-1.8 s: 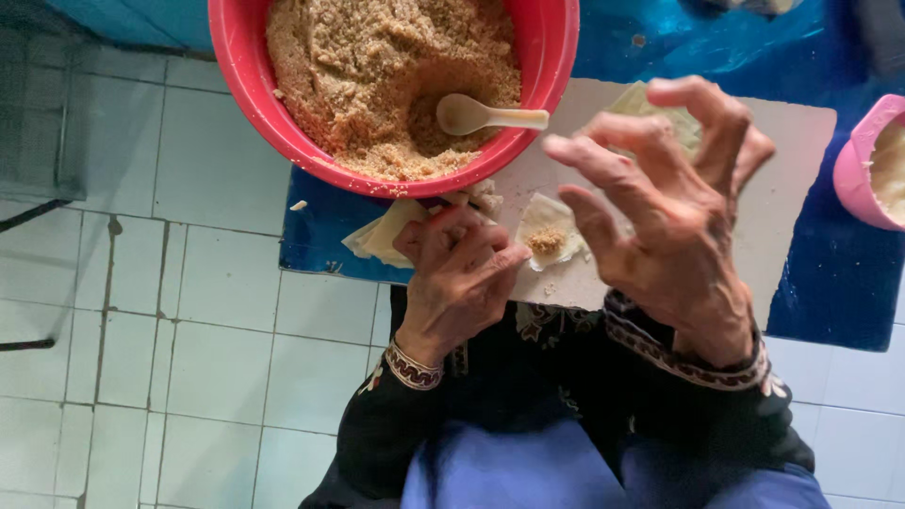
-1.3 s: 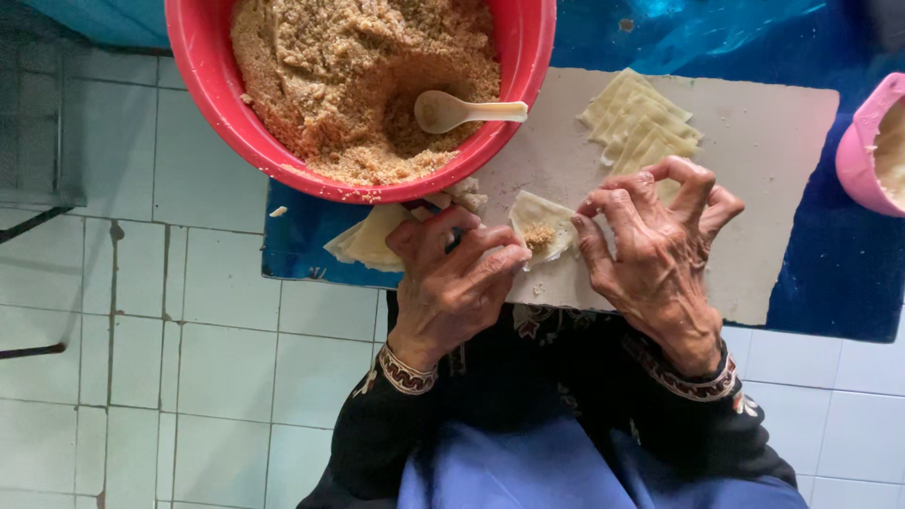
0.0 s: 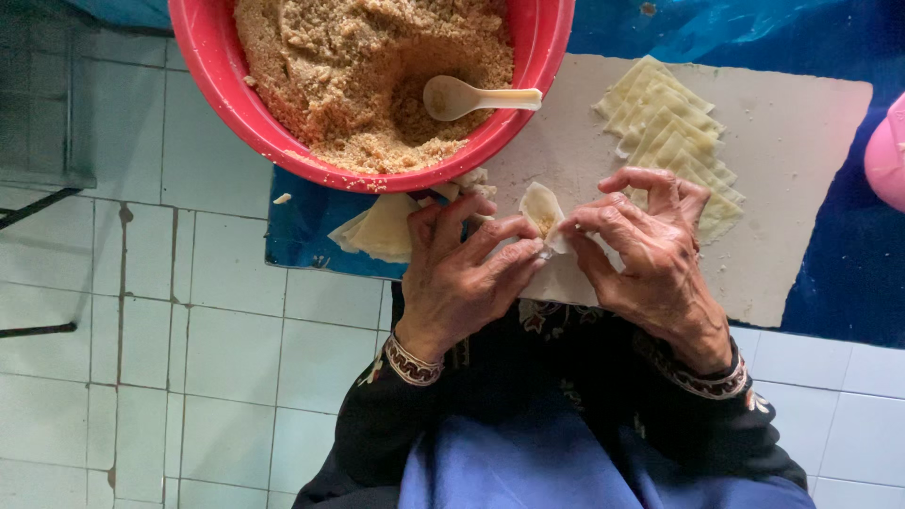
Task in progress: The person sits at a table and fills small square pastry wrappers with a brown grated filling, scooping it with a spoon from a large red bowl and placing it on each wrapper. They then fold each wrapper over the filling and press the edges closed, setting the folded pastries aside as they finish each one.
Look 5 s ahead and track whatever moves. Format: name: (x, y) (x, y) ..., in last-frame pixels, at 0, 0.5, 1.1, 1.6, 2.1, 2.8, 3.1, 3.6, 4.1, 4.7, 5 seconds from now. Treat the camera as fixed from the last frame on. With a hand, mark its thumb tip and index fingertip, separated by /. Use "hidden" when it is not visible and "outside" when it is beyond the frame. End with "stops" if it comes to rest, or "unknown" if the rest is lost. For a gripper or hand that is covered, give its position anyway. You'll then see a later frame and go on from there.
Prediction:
pale pastry wrapper: (543, 222) (539, 214) (534, 202) (537, 202) (538, 210) (538, 208) (538, 205) (538, 196) (529, 159) hidden hidden
left hand: (538, 257)/(537, 246) (535, 257)/(531, 237) (518, 235)/(530, 213) (526, 231)/(527, 208) (517, 244)/(533, 215) (525, 235)/(526, 212) (523, 230)/(530, 206) (512, 229)/(521, 187) (476, 220)/(471, 198) (481, 231)/(463, 205) (492, 238)/(475, 204)
right hand: (574, 239)/(568, 221) (555, 250)/(548, 230) (543, 219)/(542, 196) (552, 233)/(545, 211) (556, 232)/(545, 216) (556, 226)/(548, 215) (556, 229)/(545, 215) (550, 220)/(545, 195) (529, 188)/(547, 115) (540, 197)/(549, 164) (671, 254)/(684, 234)

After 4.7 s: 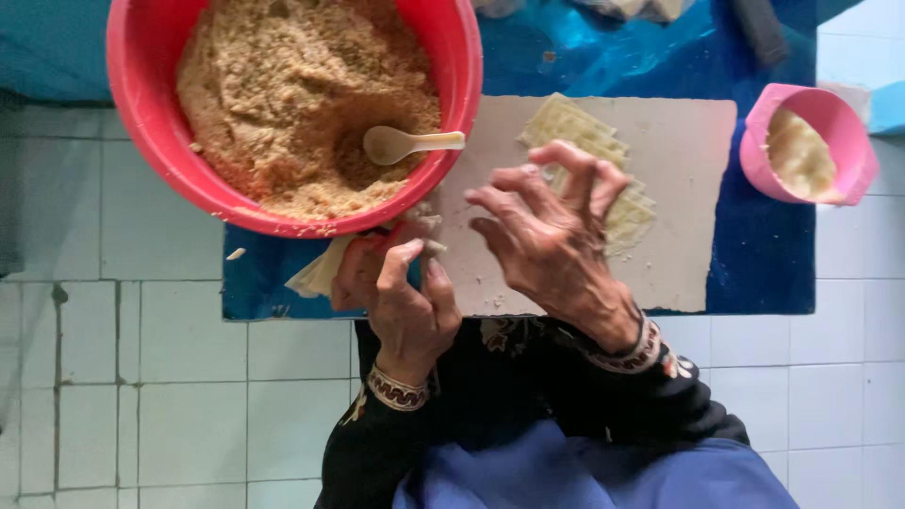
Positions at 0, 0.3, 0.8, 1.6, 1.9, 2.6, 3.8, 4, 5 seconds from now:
white plastic spoon: (412, 143) (412, 143) (412, 143) (412, 143) (412, 143) (412, 143) (551, 191) (567, 234) (559, 268)
pale pastry wrapper: hidden (607, 230) (596, 230) (670, 161) (506, 242) (513, 261) stops
left hand: (432, 263)/(411, 241) (443, 268)/(421, 238) (536, 269)/(580, 221) (533, 264)/(567, 211) (482, 270)/(487, 228) (479, 280)/(482, 263) (487, 282)/(489, 270) stops
right hand: (480, 225)/(483, 195) (604, 261)/(611, 242) (581, 253)/(594, 247) (690, 149)/(684, 161) (523, 251)/(528, 240) (460, 150)/(459, 114) (584, 190)/(585, 182) (589, 230)/(594, 222) (603, 271)/(598, 268)

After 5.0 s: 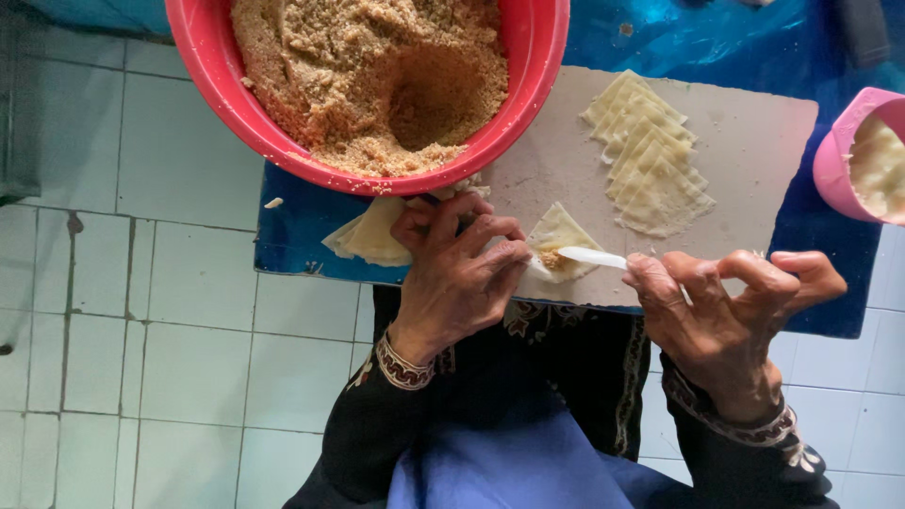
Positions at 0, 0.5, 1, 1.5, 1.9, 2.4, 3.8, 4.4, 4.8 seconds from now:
white plastic spoon: (601, 259) (484, 85) (461, 97) stops
pale pastry wrapper: (559, 246) (559, 246) (559, 246) (562, 245) (558, 241) (554, 238) (548, 227) stops
left hand: (521, 264)/(524, 257) (529, 262)/(535, 257) (542, 265)/(547, 238) (543, 277)/(543, 262) (535, 272)/(542, 261) (539, 267)/(535, 247) (524, 258)/(533, 238) (526, 248)/(530, 230) (516, 255)/(532, 230)
right hand: (649, 268)/(645, 264) (514, 105)/(535, 81) (603, 263)/(615, 244) (587, 270)/(593, 254) (572, 272)/(581, 252) (568, 268)/(563, 252) (560, 260)/(548, 237) (552, 252)/(549, 234) (557, 242)/(548, 231)

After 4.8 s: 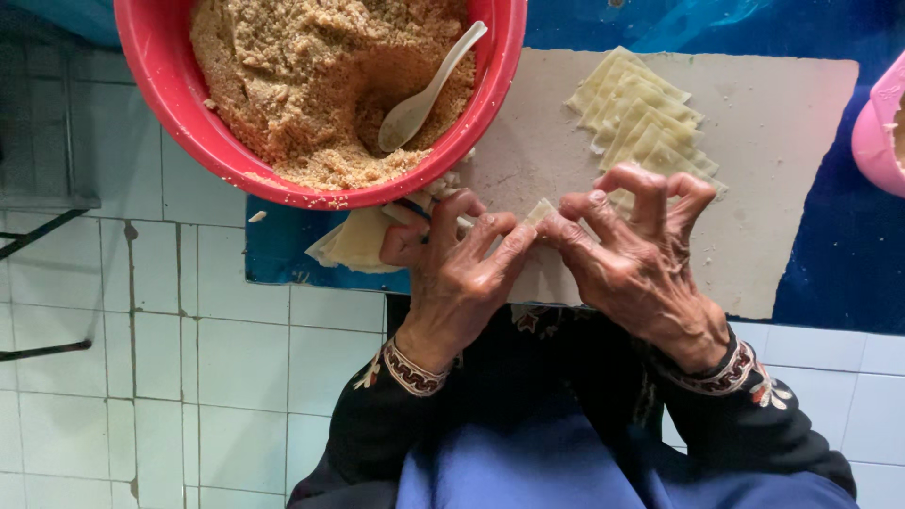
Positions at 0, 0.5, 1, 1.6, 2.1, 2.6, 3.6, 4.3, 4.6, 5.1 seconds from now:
pale pastry wrapper: (542, 218) (540, 216) (545, 214) (553, 197) (539, 153) hidden hidden hidden hidden hidden
pale pastry wrapper: hidden hidden hidden hidden hidden (670, 183) (681, 155) (528, 212) (547, 235) (547, 234)
left hand: (516, 249)/(530, 223) (509, 247)/(526, 216) (506, 249)/(537, 209) (520, 235)/(536, 187) (450, 226)/(432, 223) (456, 231)/(437, 208) (611, 254)/(626, 193) (488, 239)/(495, 206) (508, 256)/(514, 244) (520, 248)/(520, 229)
right hand: (559, 234)/(548, 223) (555, 225)/(551, 216) (562, 226)/(558, 217) (553, 230)/(559, 202) (563, 189)/(553, 123) (482, 197)/(480, 156) (706, 151)/(711, 141) (535, 241)/(526, 228) (574, 255)/(577, 240) (469, 27)/(473, 8)

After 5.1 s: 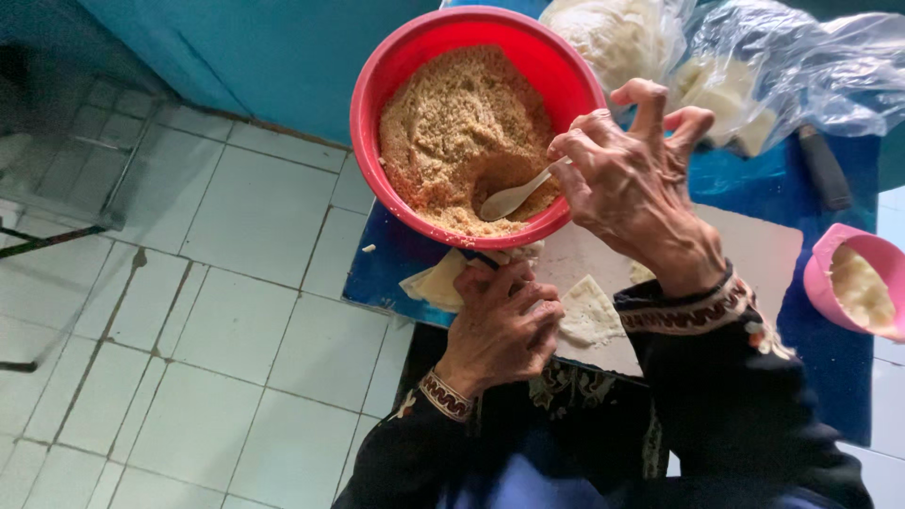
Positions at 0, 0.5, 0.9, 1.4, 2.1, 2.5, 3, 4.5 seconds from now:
white plastic spoon: (523, 191) (515, 201) (523, 199) (611, 234) (612, 331) (610, 333) (639, 284) (478, 232)
left hand: (552, 331)/(557, 313) (556, 328)/(563, 316) (556, 324)/(559, 316) (555, 327)/(556, 324) (545, 331)/(549, 326) (547, 332)/(549, 326) (540, 341)/(540, 309) (530, 327)/(530, 317)
right hand: (551, 166)/(556, 156) (537, 187)/(546, 192) (545, 183)/(549, 186) (654, 233)/(650, 235) (649, 342)/(647, 337) (652, 348)/(645, 339) (688, 304)/(680, 290) (604, 336)/(617, 331)

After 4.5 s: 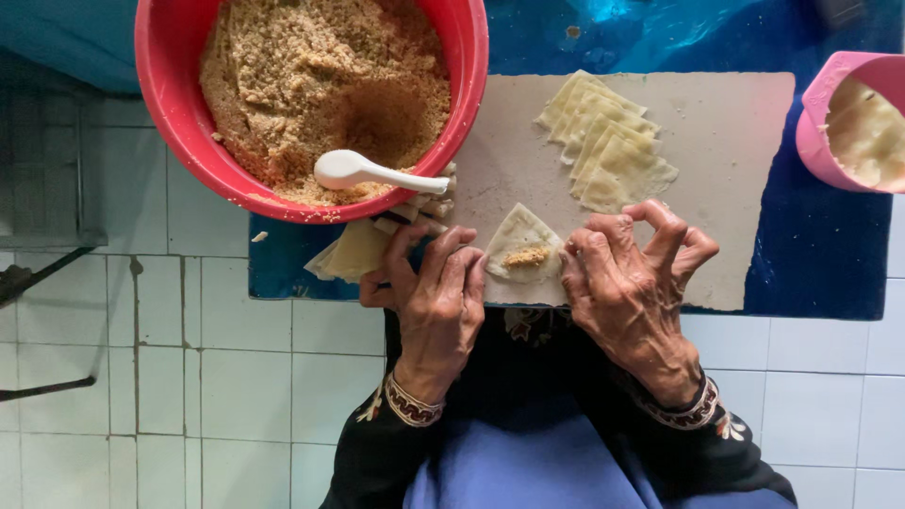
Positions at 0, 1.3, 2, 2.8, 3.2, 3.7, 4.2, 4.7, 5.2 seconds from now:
left hand: (482, 262)/(477, 253) (478, 285)/(502, 259) (504, 253)/(508, 236) (501, 261)/(513, 237) (510, 252)/(511, 234) (511, 252)/(508, 235) (499, 257)/(514, 227) (506, 250)/(514, 226) (503, 250)/(508, 228)
right hand: (566, 253)/(578, 245) (527, 286)/(534, 257) (543, 254)/(537, 231) (533, 259)/(525, 243) (542, 254)/(529, 241) (535, 248)/(531, 240) (535, 247)/(532, 236) (534, 245)/(539, 235) (534, 243)/(538, 229)

